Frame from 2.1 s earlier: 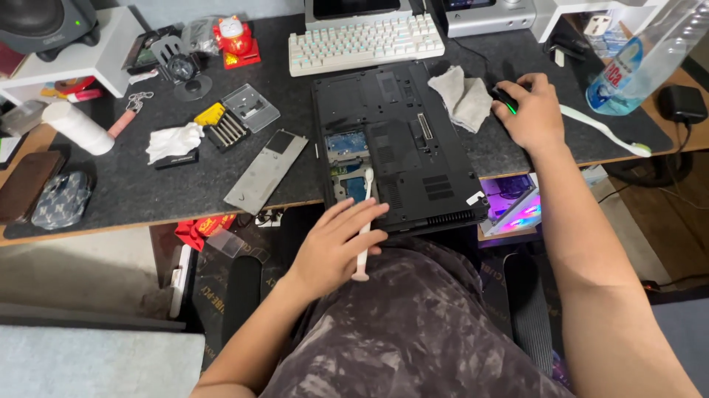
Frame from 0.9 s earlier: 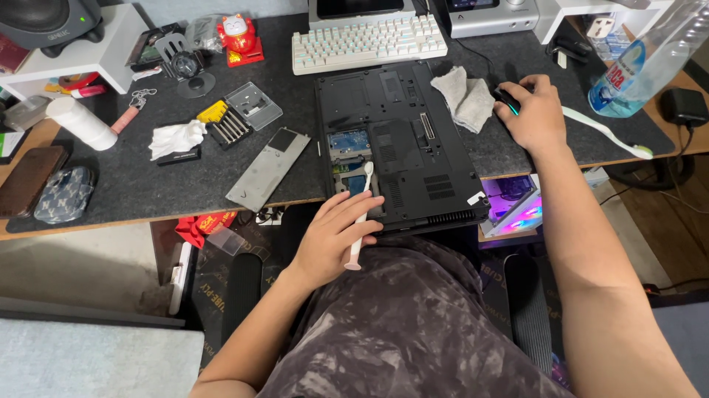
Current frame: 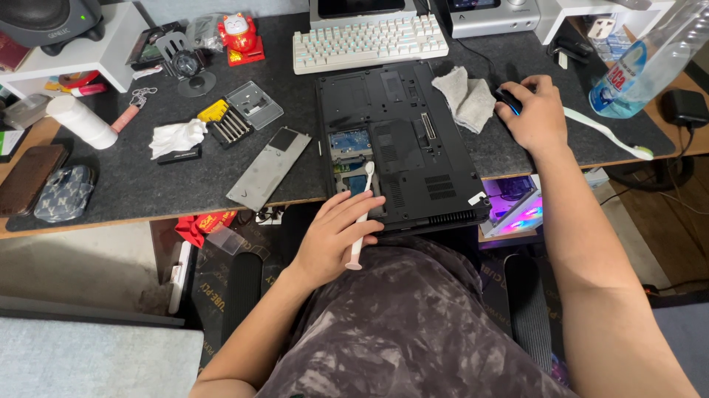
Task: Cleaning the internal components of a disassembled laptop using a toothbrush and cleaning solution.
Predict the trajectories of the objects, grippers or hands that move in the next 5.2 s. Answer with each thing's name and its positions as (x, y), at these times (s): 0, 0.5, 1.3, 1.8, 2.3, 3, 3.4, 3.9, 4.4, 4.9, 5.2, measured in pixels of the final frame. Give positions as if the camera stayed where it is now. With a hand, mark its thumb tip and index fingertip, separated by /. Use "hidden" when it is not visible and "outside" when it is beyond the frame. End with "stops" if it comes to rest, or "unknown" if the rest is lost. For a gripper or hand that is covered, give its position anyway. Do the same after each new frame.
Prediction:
pink and white toothbrush: (362, 216) (362, 216) (417, 147) (393, 144) (393, 153) (401, 174) (399, 168) (395, 157) (427, 159) (426, 142) (446, 129)
black laptop: (400, 148) (400, 148) (400, 148) (398, 149) (393, 150) (395, 154) (399, 156) (397, 153) (384, 149) (400, 155) (402, 156)
long gray metal cover panel: (269, 168) (269, 168) (269, 168) (269, 168) (269, 168) (269, 168) (236, 166) stops
left hand: (378, 241)/(379, 227) (380, 239)/(383, 224) (411, 229)/(405, 190) (372, 235)/(354, 197) (390, 256)/(374, 203) (410, 280)/(415, 235) (301, 211)/(272, 173) (405, 268)/(400, 235) (411, 281)/(396, 232) (360, 252)/(343, 231) (355, 249)/(339, 230)
right hand: (500, 107)/(504, 87) (498, 108)/(505, 86) (422, 172)/(409, 141) (396, 146)/(382, 143) (389, 153)/(390, 157) (408, 171)/(398, 169) (415, 161)/(401, 162) (396, 160)/(393, 161) (430, 166)/(425, 169) (429, 151)/(422, 149) (452, 132)/(443, 129)

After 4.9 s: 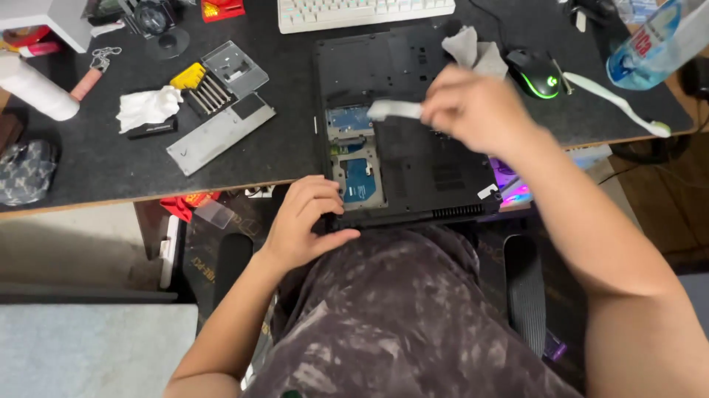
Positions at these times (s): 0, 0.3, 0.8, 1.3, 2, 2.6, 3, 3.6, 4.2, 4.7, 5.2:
pink and white toothbrush: (430, 112) (452, 97) (448, 131) (431, 147) (422, 141) (434, 141) (446, 123) (468, 130) (426, 101) (401, 147) (393, 150)
left hand: (357, 234)/(338, 212) (351, 230)/(333, 210) (344, 222)/(325, 205) (352, 223)/(333, 206) (349, 226)/(333, 206) (348, 224)/(333, 205) (347, 226)/(331, 206) (347, 232)/(330, 211) (361, 235)/(343, 215) (416, 246)/(427, 222) (425, 253)/(433, 226)
right hand: (432, 122)/(425, 119) (459, 100)/(449, 97) (457, 142)/(448, 136) (436, 156)/(434, 161) (424, 152)/(426, 152) (436, 153)/(439, 155) (447, 137)/(449, 133) (473, 139)/(465, 131) (421, 106)/(427, 109) (404, 147)/(410, 154) (389, 153)/(399, 160)

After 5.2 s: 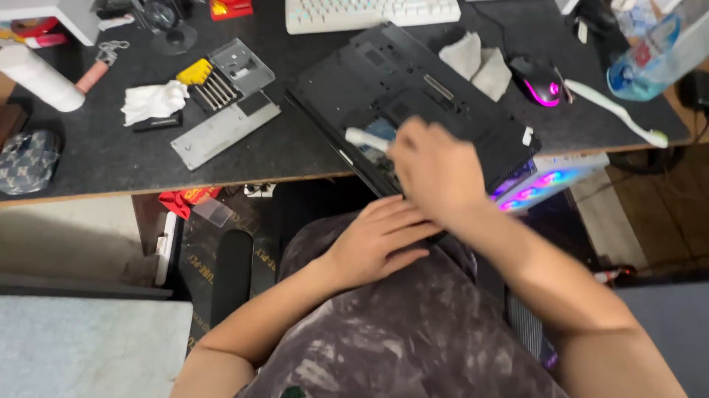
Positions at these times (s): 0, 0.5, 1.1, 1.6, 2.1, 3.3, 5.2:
pink and white toothbrush: (401, 151) (417, 123) (404, 123) (426, 107) (427, 107) (427, 120) (280, 148)
left hand: (432, 252)/(441, 225) (425, 247)/(433, 225) (362, 217)/(364, 213) (349, 220)/(350, 213) (359, 233)/(352, 211) (360, 236)/(356, 212) (308, 143)/(298, 129)
right hand: (397, 154)/(407, 161) (412, 117)/(420, 126) (406, 128)/(409, 133) (430, 112)/(423, 109) (430, 112)/(419, 103) (434, 125)/(422, 119) unknown

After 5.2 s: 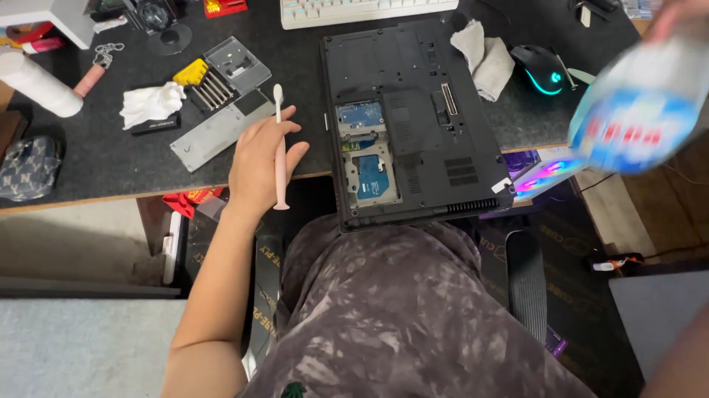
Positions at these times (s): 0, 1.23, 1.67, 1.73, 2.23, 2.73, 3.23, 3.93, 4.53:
pink and white toothbrush: (280, 148) (280, 146) (277, 145) (277, 145) (305, 140) (363, 118) (428, 130) (422, 178) (418, 211)
spray bottle of blue cleaner: hidden (617, 185) (636, 137) (640, 127) (675, 38) (649, 67) stops
left hand: (309, 142)/(298, 128) (301, 142)/(295, 128) (300, 132)/(296, 127) (301, 132)/(296, 127) (317, 140)/(319, 108) (379, 148)/(364, 88) (360, 223)/(345, 190) (379, 241)/(356, 196) (376, 235)/(356, 195)

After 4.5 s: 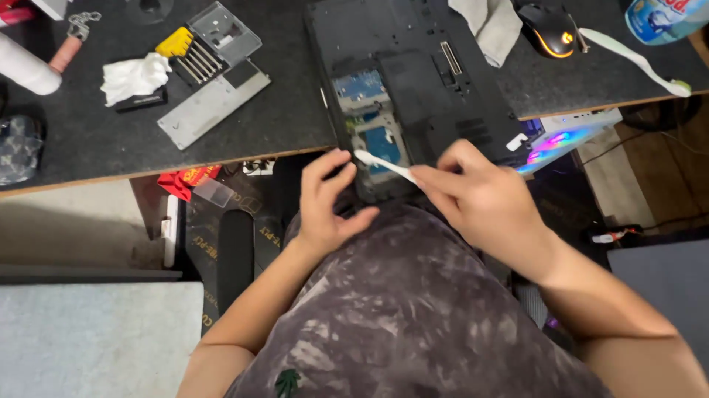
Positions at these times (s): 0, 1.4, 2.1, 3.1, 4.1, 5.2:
pink and white toothbrush: (419, 179) (469, 185) (435, 170) (428, 159) (351, 182) (371, 193)
left hand: (375, 208)/(353, 166) (394, 220)/(393, 181) (375, 213)/(363, 175) (387, 198)/(377, 155) (368, 185)/(376, 163) (383, 190)/(383, 179)
right hand: (430, 188)/(416, 176) (482, 195)/(468, 172) (449, 175)/(434, 167) (426, 156)/(424, 161) (526, 41)/(542, 6) (535, 35)/outside

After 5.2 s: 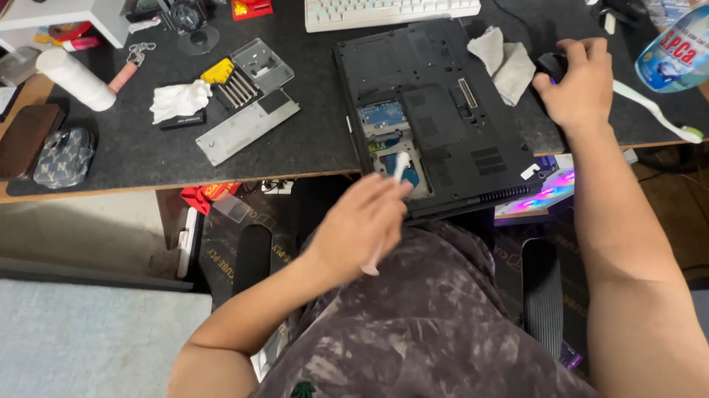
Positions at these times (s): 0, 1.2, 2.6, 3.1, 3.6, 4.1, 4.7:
pink and white toothbrush: (385, 213) (378, 200) (393, 198) (394, 204) (394, 206) (391, 196) (392, 205)
left hand: (397, 211)/(398, 201) (391, 207)/(391, 196) (410, 203)/(400, 189) (407, 205)/(402, 191) (401, 209)/(405, 194) (399, 205)/(403, 189) (396, 212)/(396, 198)

